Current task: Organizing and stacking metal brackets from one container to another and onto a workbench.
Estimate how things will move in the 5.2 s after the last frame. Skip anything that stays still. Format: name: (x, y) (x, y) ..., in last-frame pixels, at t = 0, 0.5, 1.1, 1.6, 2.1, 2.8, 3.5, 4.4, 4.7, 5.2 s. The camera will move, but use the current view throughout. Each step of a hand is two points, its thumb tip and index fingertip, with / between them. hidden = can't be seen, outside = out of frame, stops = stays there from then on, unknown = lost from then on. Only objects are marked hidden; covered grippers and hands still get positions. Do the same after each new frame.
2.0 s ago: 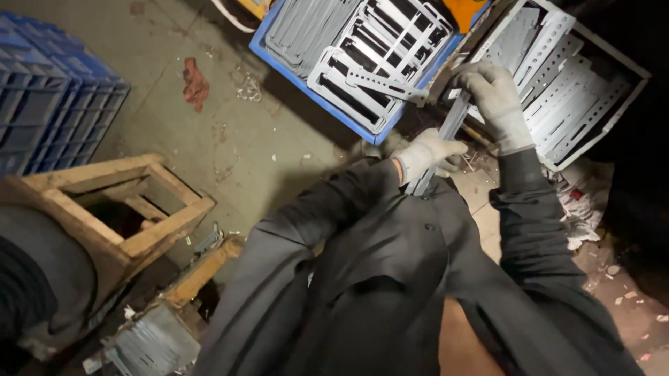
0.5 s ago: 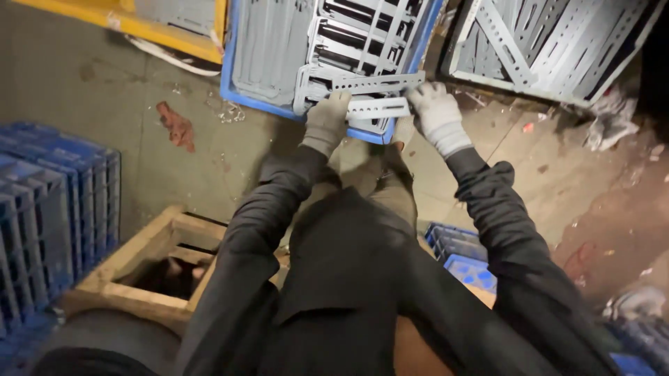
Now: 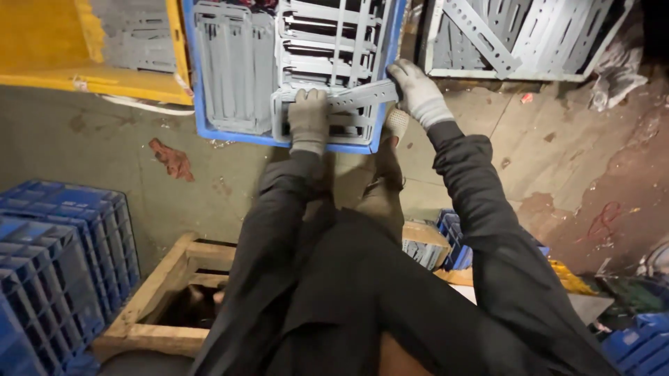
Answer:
small stack of gray slotted brackets: (350, 99) (350, 98) (349, 103) (345, 122) (301, 201) (254, 235) (264, 232) (272, 236) stops
bunch of gray rectangular metal frames: (326, 113) (326, 113) (326, 113) (326, 113) (326, 113) (321, 115) (321, 115) (329, 54) (322, 63) (319, 76)
left hand: (323, 105)/(324, 97) (319, 109)/(321, 76) (326, 101)/(327, 94) (322, 117)/(318, 103) (281, 212)/(283, 207) (264, 254)/(253, 251) (273, 252)/(260, 249) (280, 258)/(267, 254) stops
right hand: (402, 101)/(392, 67) (390, 102)/(385, 67) (388, 93)/(383, 69) (389, 113)/(386, 104) (324, 143)/(327, 113) (329, 103)/(325, 90) (323, 116)/(325, 97) (333, 43)/(343, 33) (324, 53)/(324, 34) (328, 57)/(319, 34)

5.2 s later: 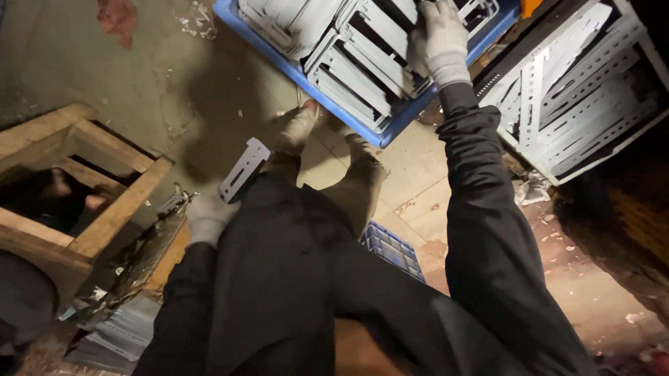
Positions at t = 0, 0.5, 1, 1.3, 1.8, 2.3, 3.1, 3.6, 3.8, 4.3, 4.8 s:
small stack of gray slotted brackets: (240, 173) (298, 153) (371, 120) (368, 111) (366, 106) (364, 109) (370, 117) (391, 125) (369, 125) stops
bunch of gray rectangular metal frames: (383, 42) (402, 46) stops
long gray perforated bracket: (531, 99) (531, 99) (531, 99) (531, 99) (531, 99) (531, 99) (531, 99) (530, 97) (545, 89) (541, 41) (535, 55)
left hand: (240, 202)/(226, 188) (274, 165)/(271, 161) (357, 116)/(359, 109) (345, 110)/(348, 101) (339, 106)/(337, 96) (339, 109)/(339, 101) (349, 121)/(350, 104) (448, 111)/(458, 92) (534, 106)/(533, 85) (528, 81)/(522, 65) (526, 80)/(520, 64)
right hand: (414, 32)/(423, 2) (355, 169)/(353, 102) (409, 122)/(405, 111) (409, 122)/(407, 106) (411, 132)/(410, 106) (411, 128)/(411, 108) (435, 133)/(441, 103) (538, 136)/(553, 132) (552, 128)/(563, 124) (560, 81)/(578, 66) (544, 83)/(547, 74)

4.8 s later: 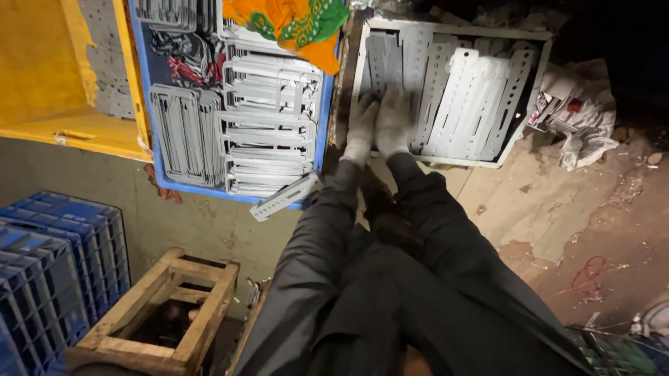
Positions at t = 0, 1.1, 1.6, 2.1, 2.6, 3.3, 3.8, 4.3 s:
long gray perforated bracket: (383, 75) (220, 202) (232, 197) (237, 190) (249, 201) (281, 202) hidden hidden
left hand: (376, 104)/(371, 92) (211, 243)/(183, 231) (230, 209)/(224, 206) (234, 203)/(230, 205) (228, 228)/(204, 211) (270, 224)/(254, 204) (266, 221)/(255, 202) (412, 172)/(412, 148)
right hand: (389, 100)/(391, 89) (217, 209)/(209, 208) (228, 200)/(212, 197) (246, 180)/(225, 159) (279, 178)/(274, 166) (312, 202)/(292, 179) (319, 194)/(301, 174) (475, 118)/(536, 111)

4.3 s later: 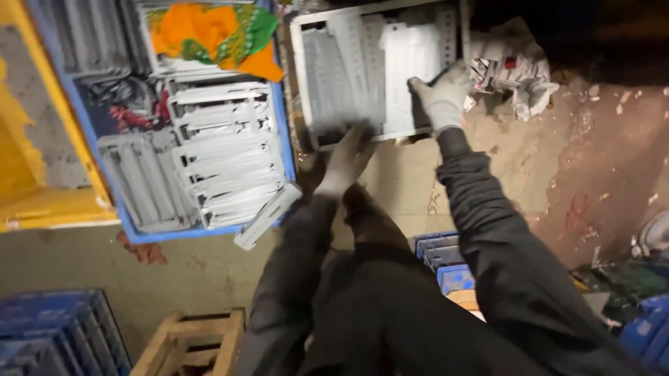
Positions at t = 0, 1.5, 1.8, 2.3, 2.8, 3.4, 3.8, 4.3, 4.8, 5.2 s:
gray slotted bracket: hidden (461, 74) (419, 83) hidden hidden hidden hidden hidden hidden hidden
thick bundle of gray brackets: (413, 73) (413, 73) (413, 73) (413, 73) (410, 71) (424, 62) (418, 62) (423, 66) (438, 66) (461, 79)
left hand: (371, 146)/(364, 123) (384, 117)/(390, 91) (377, 114)/(382, 93) (386, 120)/(386, 92) (397, 120)/(396, 84) (418, 79)/(400, 59) (408, 78)/(389, 63) (416, 87)/(402, 57) (422, 88)/(418, 56) (439, 95)/(437, 68)
right hand: (414, 83)/(466, 61) (479, 62)/(472, 67) (404, 83)/(409, 82) (411, 83)/(441, 79) (407, 82)/(430, 76) (418, 76)/(432, 61) (416, 84)/(431, 70) (422, 83)/(427, 65) (427, 86)/(449, 65) (446, 97)/(465, 75)

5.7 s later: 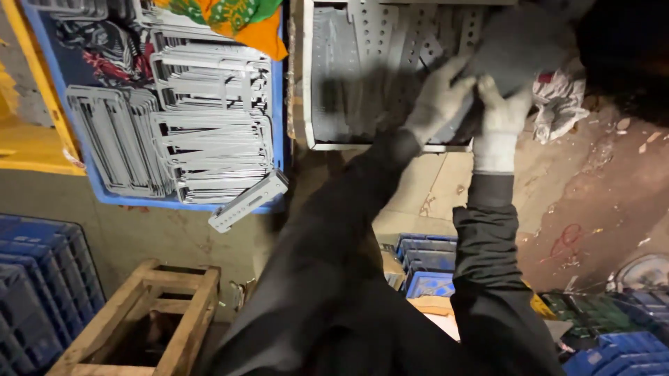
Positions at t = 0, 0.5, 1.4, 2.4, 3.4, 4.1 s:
thick bundle of gray brackets: (507, 63) (351, 117) (19, 195) outside (16, 167) (39, 177)
left hand: (471, 81)/(471, 55) (348, 169)/(319, 128) (74, 248)/(73, 229) outside (14, 183)/outside (49, 187)/(27, 159)
right hand: (483, 79)/(513, 57) (352, 148)/(342, 141) (24, 196)/(4, 191) outside (55, 167)/(21, 142) (68, 195)/(35, 151)

